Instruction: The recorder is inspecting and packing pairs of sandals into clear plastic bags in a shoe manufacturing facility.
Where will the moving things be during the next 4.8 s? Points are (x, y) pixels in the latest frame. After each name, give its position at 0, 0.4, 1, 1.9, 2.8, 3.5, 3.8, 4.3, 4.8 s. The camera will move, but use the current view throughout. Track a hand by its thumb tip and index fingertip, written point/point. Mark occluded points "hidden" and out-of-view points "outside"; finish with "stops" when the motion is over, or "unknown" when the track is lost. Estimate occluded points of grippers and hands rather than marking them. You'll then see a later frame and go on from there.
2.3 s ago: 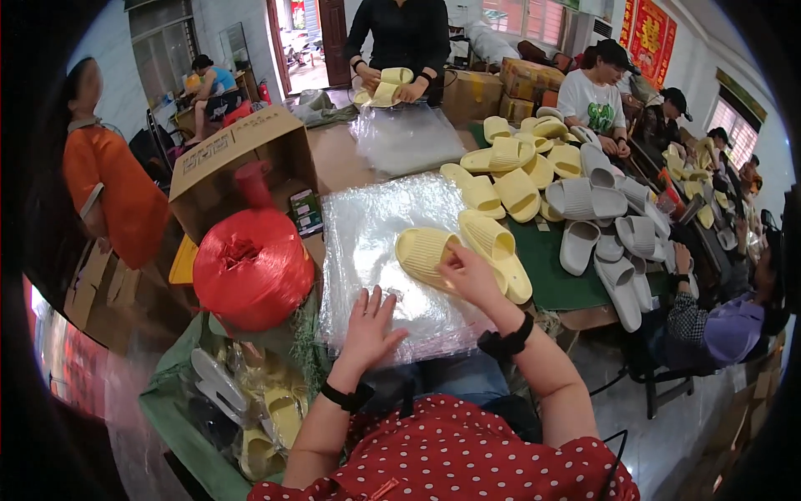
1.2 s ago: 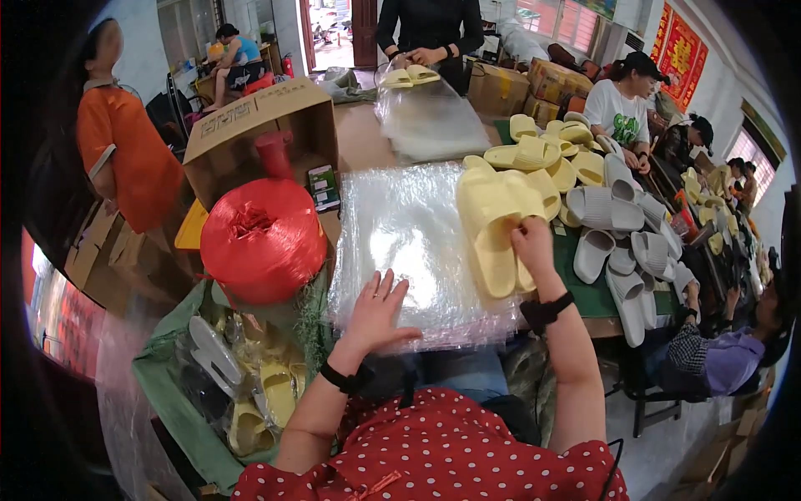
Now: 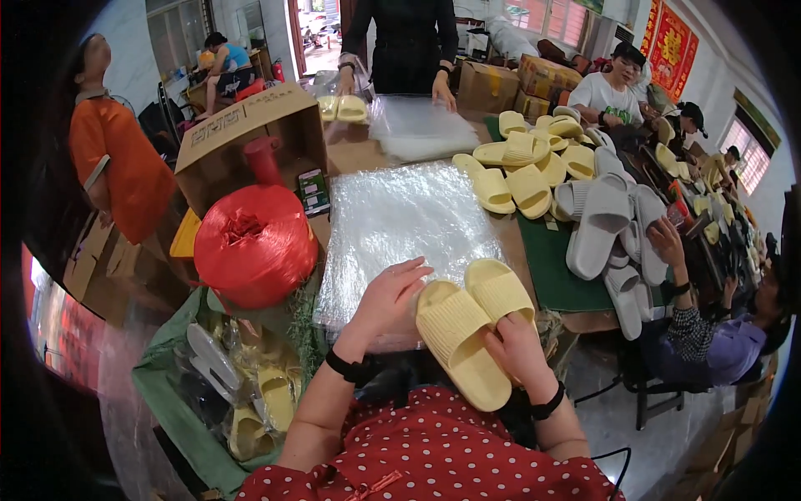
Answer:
pair of yellow sandals: (477, 328) (441, 280) (416, 237) (413, 241) (413, 241) (416, 257) (418, 257) (415, 252) (417, 246)
left hand: (419, 283)/(429, 269) (447, 311)/(461, 293) (403, 310)/(404, 275) (366, 316)/(360, 287) (348, 320)/(355, 302) (356, 291)/(357, 290) (366, 284)/(362, 285) (369, 288)/(364, 290) (403, 292)/(398, 266)
right hand: (484, 336)/(493, 332) (451, 290)/(454, 283) (418, 234)/(425, 226) (482, 266)/(499, 258) (508, 315)/(494, 298) (508, 282)/(505, 285) (505, 269)/(505, 276) (431, 293)/(426, 268) (414, 302)/(413, 274)

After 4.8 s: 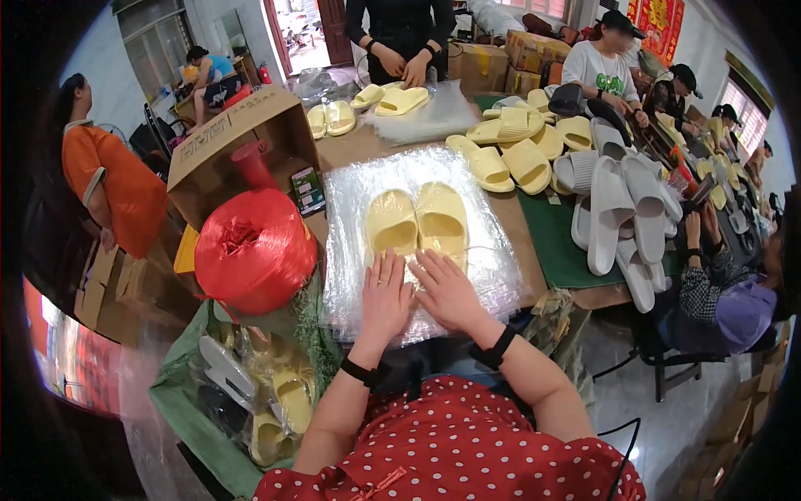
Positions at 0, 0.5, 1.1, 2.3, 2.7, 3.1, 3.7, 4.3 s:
pair of yellow sandals: (417, 232) (417, 232) (417, 242) (431, 211) (442, 217) (440, 213) (215, 370) (254, 337)
clear plastic bag: (418, 229) (416, 232) (416, 237) (433, 208) (443, 215) (438, 211) (215, 368) (254, 337)
left hand: (406, 283)/(399, 257) (405, 286)/(397, 260) (404, 283)/(377, 256) (395, 286)/(382, 253) (412, 291)/(406, 266) (413, 304)/(404, 277) (230, 394)/(225, 387) (268, 327)/(268, 329)
right hand: (419, 292)/(415, 264) (464, 268)/(477, 237) (450, 280)/(466, 246) (463, 278)/(508, 232) (459, 274)/(470, 256) (458, 288)/(473, 254) (446, 291)/(453, 261) (452, 293)/(460, 263)

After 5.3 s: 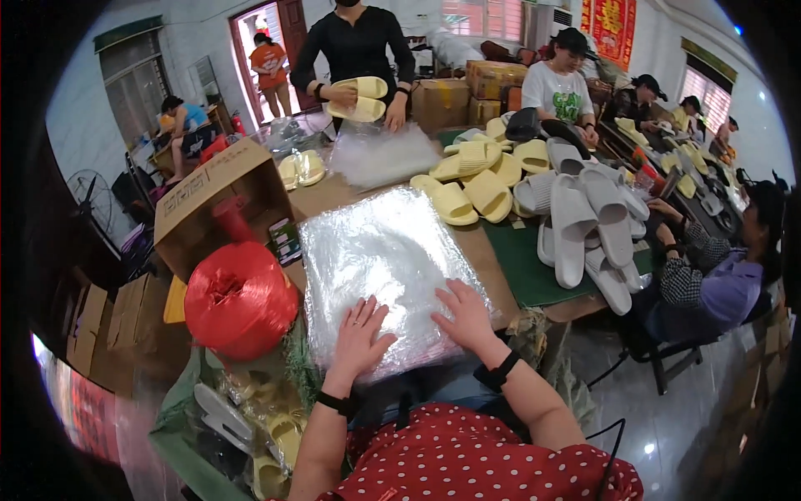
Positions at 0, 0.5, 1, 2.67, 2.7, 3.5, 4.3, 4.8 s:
pair of gray sandals: (588, 223) (585, 219) (510, 205) (397, 277) (397, 278) (533, 293) (509, 306) (508, 306)
left hand: (393, 338)/(384, 309) (391, 337)/(381, 309) (394, 336)/(384, 307) (393, 336)/(378, 306) (394, 336)/(379, 306) (405, 333)/(392, 303) (406, 349)/(396, 315) (403, 359)/(399, 328)
right hand: (436, 315)/(441, 291) (593, 226)/(608, 214) (541, 204)/(541, 191) (403, 269)/(412, 265) (404, 268)/(412, 265) (539, 299)/(533, 293) (516, 308)/(514, 301) (515, 306)/(512, 301)

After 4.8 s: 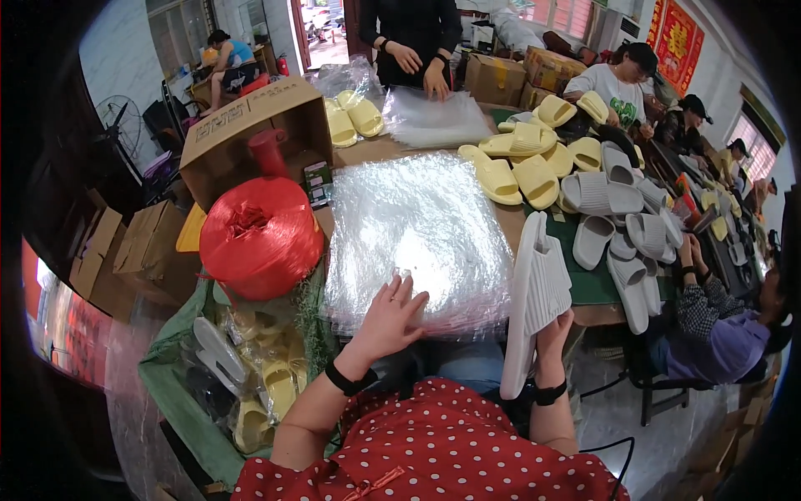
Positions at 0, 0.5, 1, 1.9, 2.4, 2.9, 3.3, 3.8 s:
pair of gray sandals: (538, 297) (534, 292) (460, 320) (429, 224) (427, 237) (427, 237) (427, 238) (429, 223)
left hand: (421, 327)/(425, 294) (404, 276)/(409, 275) (409, 258)/(422, 260) (439, 321)/(466, 315) (357, 267)/(352, 256) (381, 294)/(369, 296) (358, 282)/(360, 284) (350, 256)/(359, 255)
right hand: (545, 299)/(542, 292) (544, 309)/(548, 298) (483, 331)/(483, 320) (433, 234)/(439, 227) (433, 323)/(434, 294) (503, 268)/(509, 273) (512, 262)/(509, 269) (518, 233)/(514, 235)

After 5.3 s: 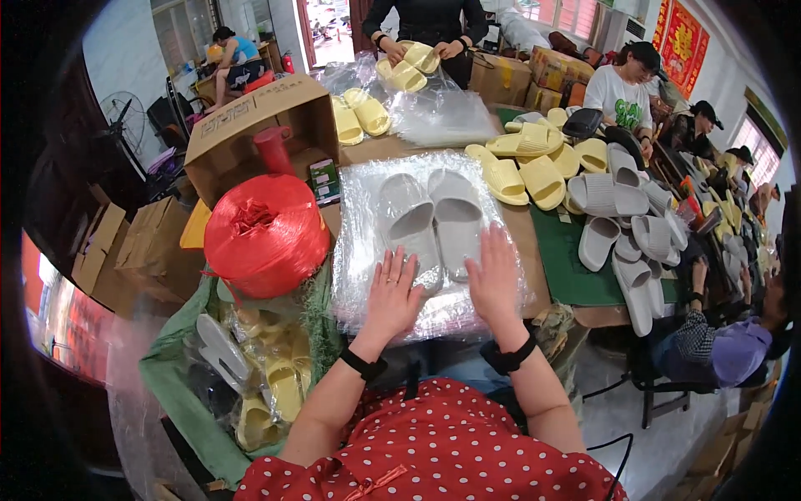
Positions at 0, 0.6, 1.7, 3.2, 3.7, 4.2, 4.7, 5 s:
pair of gray sandals: (431, 228) (434, 227) (443, 207) (226, 343) (236, 342) (234, 356) stops
clear plastic bag: (431, 225) (434, 225) (444, 204) (226, 343) (236, 342) (234, 356) stops
left hand: (420, 288)/(413, 256) (422, 287)/(400, 253) (407, 287)/(396, 251) (257, 369)/(240, 367) (269, 361)/(253, 364) (272, 318)/(258, 304) (419, 302)/(418, 275) (416, 301)/(415, 276)
right hand: (465, 264)/(483, 233) (458, 276)/(481, 246) (481, 267)/(514, 238) (457, 297)/(464, 272) (456, 299)/(465, 274) (449, 300)/(460, 276) (446, 299)/(456, 276) (558, 259)/(578, 246)

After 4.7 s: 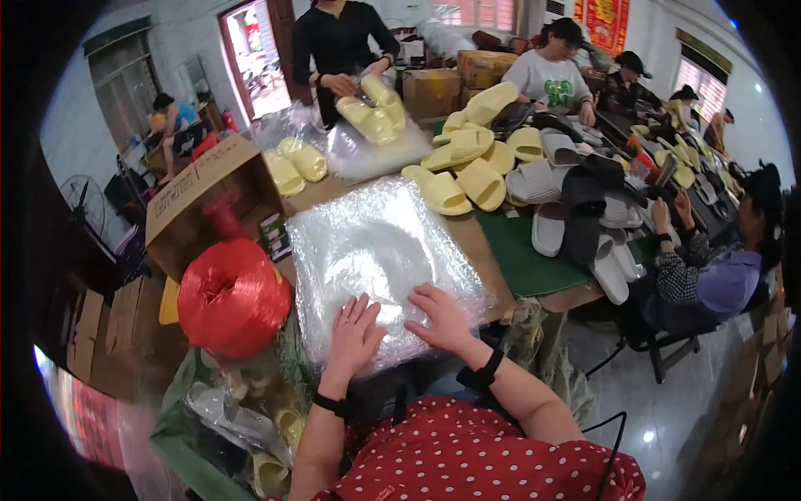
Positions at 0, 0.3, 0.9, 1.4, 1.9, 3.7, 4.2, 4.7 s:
pair of black sandals: (591, 203) (591, 203) (593, 208) (565, 211) (488, 253) (385, 309) (475, 266) (516, 278)
right hand: (409, 323)/(413, 299) (509, 256)/(525, 239) (580, 243)/(595, 235) (572, 245)/(580, 238) (516, 261)/(517, 249) (383, 304)/(399, 303) (489, 259)/(499, 281) (532, 284)/(524, 285)

